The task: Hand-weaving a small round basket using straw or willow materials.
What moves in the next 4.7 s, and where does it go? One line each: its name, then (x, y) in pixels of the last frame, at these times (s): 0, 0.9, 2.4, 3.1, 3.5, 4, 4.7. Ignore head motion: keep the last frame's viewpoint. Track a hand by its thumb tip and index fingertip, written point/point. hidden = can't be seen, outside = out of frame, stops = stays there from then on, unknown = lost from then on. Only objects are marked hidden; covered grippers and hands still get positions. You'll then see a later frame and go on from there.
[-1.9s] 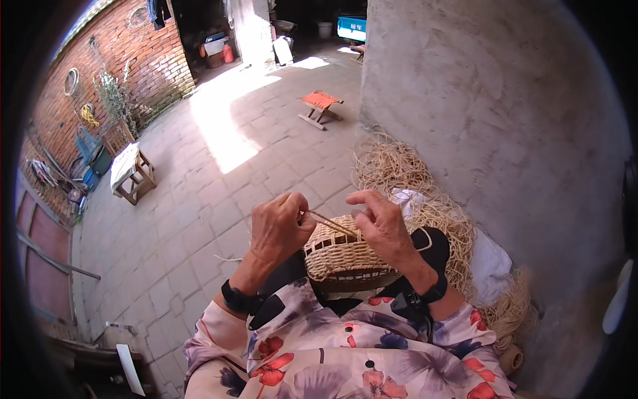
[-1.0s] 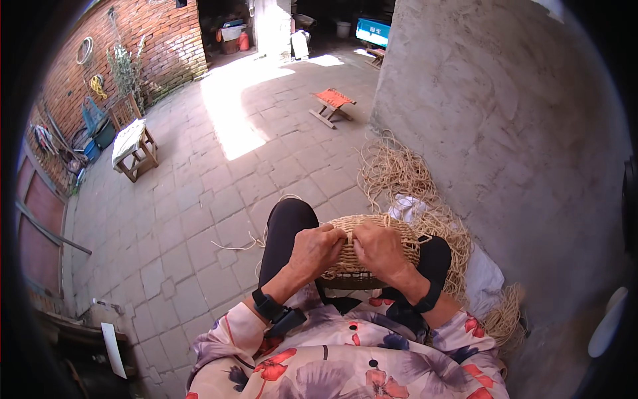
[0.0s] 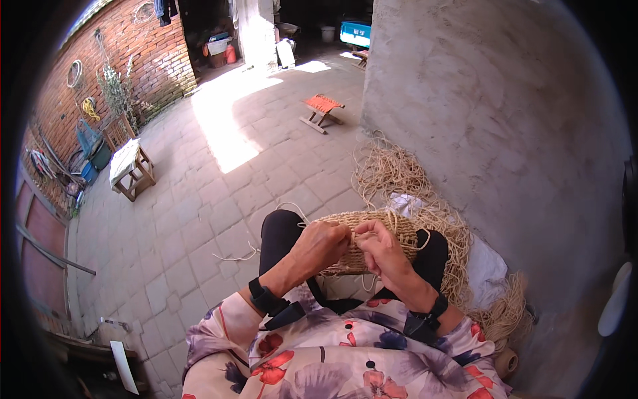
long straw weaving cord: (355, 236) (271, 255) (280, 248) (285, 249) (277, 255) (261, 256) (273, 248)
left hand: (346, 239)/(346, 237) (160, 269)/(155, 271) (183, 274)/(178, 267) (354, 242)/(353, 239) (332, 247)/(329, 242) (308, 253)/(305, 255) (308, 254)/(305, 255)
right hand: (362, 240)/(359, 230) (433, 235)/(430, 232) (421, 235)/(421, 232) (392, 246)/(390, 239) (385, 253)/(372, 241) (401, 244)/(392, 237) (326, 276)/(323, 269)

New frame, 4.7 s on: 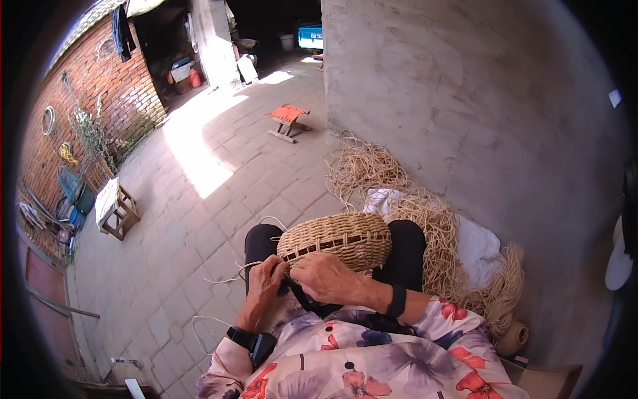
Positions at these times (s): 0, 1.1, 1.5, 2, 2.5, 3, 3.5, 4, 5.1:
round woven straw basket: (334, 244) (337, 249) (349, 237) (338, 250) (334, 247) (333, 248) (333, 252) (330, 245) (323, 252)
long straw weaving cord: (249, 265) (321, 282) (290, 304) (316, 289) (345, 303) (343, 274) (339, 274) (314, 277) (312, 229)
left hand: (285, 265)/(283, 267) (284, 264)/(283, 258) (309, 267)/(316, 259) (333, 232)/(334, 227) (334, 235)/(333, 232) (336, 231)/(335, 229) (337, 225)/(333, 221) (269, 229)/(270, 220) (307, 228)/(304, 226)
right hand: (303, 284)/(299, 278) (372, 260)/(368, 265) (319, 297)/(298, 222) (369, 233)/(366, 226) (353, 228)/(350, 225) (353, 223)/(345, 216) (354, 223)/(350, 211) (375, 198)/(372, 191) (333, 230)/(328, 227)

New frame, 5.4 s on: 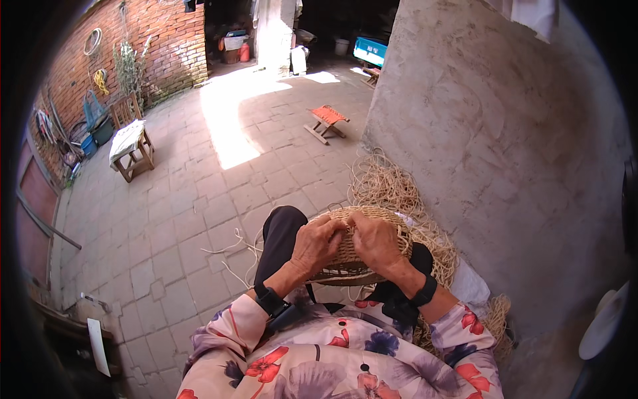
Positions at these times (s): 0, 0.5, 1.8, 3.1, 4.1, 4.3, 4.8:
long straw weaving cord: (348, 229) (363, 240) (358, 281) (357, 273) (329, 271) (280, 289) (400, 256)
left hand: (341, 232)/(341, 228) (345, 239)/(347, 235) (323, 224)/(323, 230) (339, 241)/(339, 237) (286, 218)/(284, 219) (170, 205)/(169, 207) (334, 238)/(339, 233)
right hand: (357, 230)/(352, 222) (362, 225)/(359, 219) (412, 250)/(413, 248) stops

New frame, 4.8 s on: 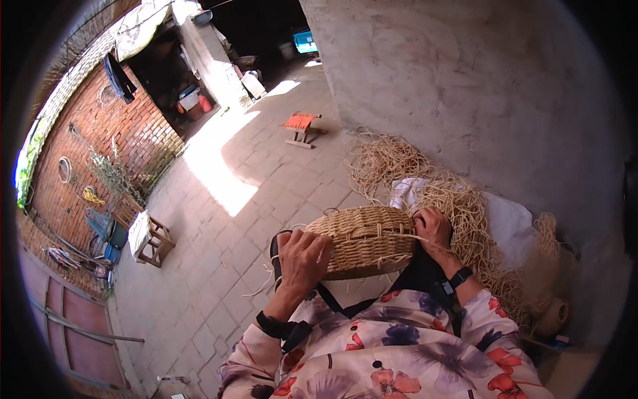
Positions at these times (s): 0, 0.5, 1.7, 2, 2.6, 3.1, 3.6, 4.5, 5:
round woven straw basket: (361, 241) (360, 242) (353, 243) (352, 242) (358, 241) (329, 245) (331, 252) (341, 248) (340, 248)
long straw weaving cord: (399, 235) (268, 261) (344, 238) (342, 240) (342, 235) (354, 271) (344, 288) (284, 277) (282, 278)
left hand: (325, 246)/(326, 241) (217, 272)/(212, 268) (324, 246)/(323, 238) (326, 251)/(327, 246) (319, 246)/(317, 242) (353, 298)/(365, 286) (313, 253)/(312, 240) (328, 241)/(325, 218) (328, 245)/(323, 218)
right hand: (419, 220)/(420, 219) (422, 222)/(423, 219) (382, 229)/(377, 227) (379, 235)/(373, 233) (403, 226)/(395, 223) (351, 229)/(336, 228) (352, 233)/(346, 226) (340, 238)/(330, 233) (342, 235)/(328, 230)

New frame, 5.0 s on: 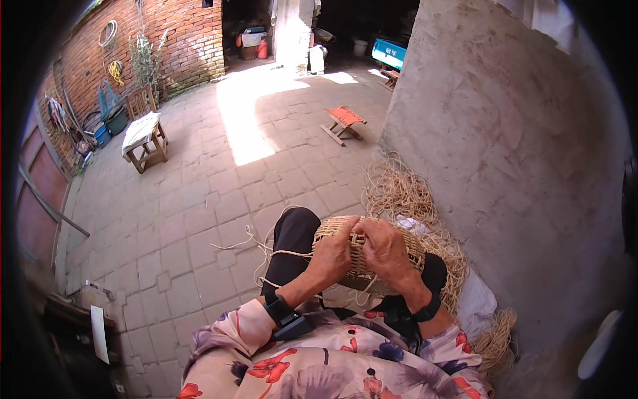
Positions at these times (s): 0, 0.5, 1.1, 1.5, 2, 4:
long straw weaving cord: (289, 252) (288, 252) (320, 274) (323, 277) (333, 286) (332, 303)
left hand: (347, 243)/(355, 217) (347, 238)/(350, 215) (294, 207)/(295, 188) (321, 231)/(322, 214) (333, 244)/(347, 224) (318, 247)/(312, 243)
right hand: (370, 241)/(362, 231) (365, 245)/(359, 236) (364, 224)/(363, 216) (362, 240)/(363, 236) (358, 242)/(362, 243) (390, 269)/(393, 268)

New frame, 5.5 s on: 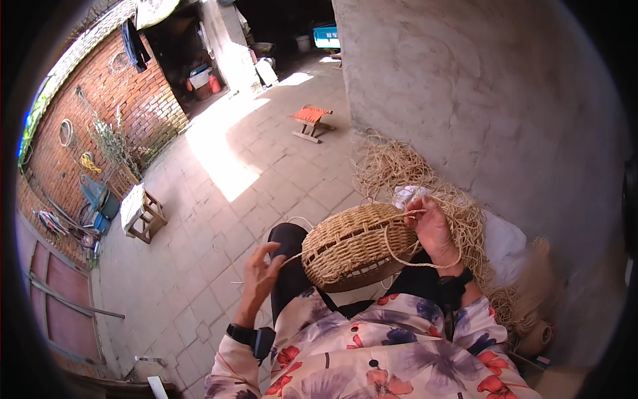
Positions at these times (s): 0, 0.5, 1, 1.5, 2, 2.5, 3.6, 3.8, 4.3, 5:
round woven straw basket: (359, 246) (357, 247) (354, 247) (350, 249) (334, 256) (348, 253) (352, 251) (353, 251) (348, 246) (358, 258)
long straw weaving cord: (399, 258) (251, 280) (242, 288) (232, 285) (289, 299) (328, 293) (343, 294) (343, 295) (334, 295) (345, 306)
left hand: (277, 260)/(272, 250) (187, 307)/(186, 311) (306, 268)/(302, 258) (298, 269)/(298, 265) (282, 248)/(285, 233) (320, 257)/(321, 254) (315, 258)/(314, 249) (316, 261)/(314, 252) (327, 250)/(329, 245) (352, 261)/(356, 258)
right hand: (425, 199)/(419, 203) (409, 219)/(404, 210) (391, 230)/(381, 226) (372, 235)/(367, 230) (313, 258)/(303, 236) (337, 241)/(334, 237) (341, 251)/(347, 247) (340, 251)/(347, 247) (355, 238)/(357, 236) (367, 264)/(369, 263)

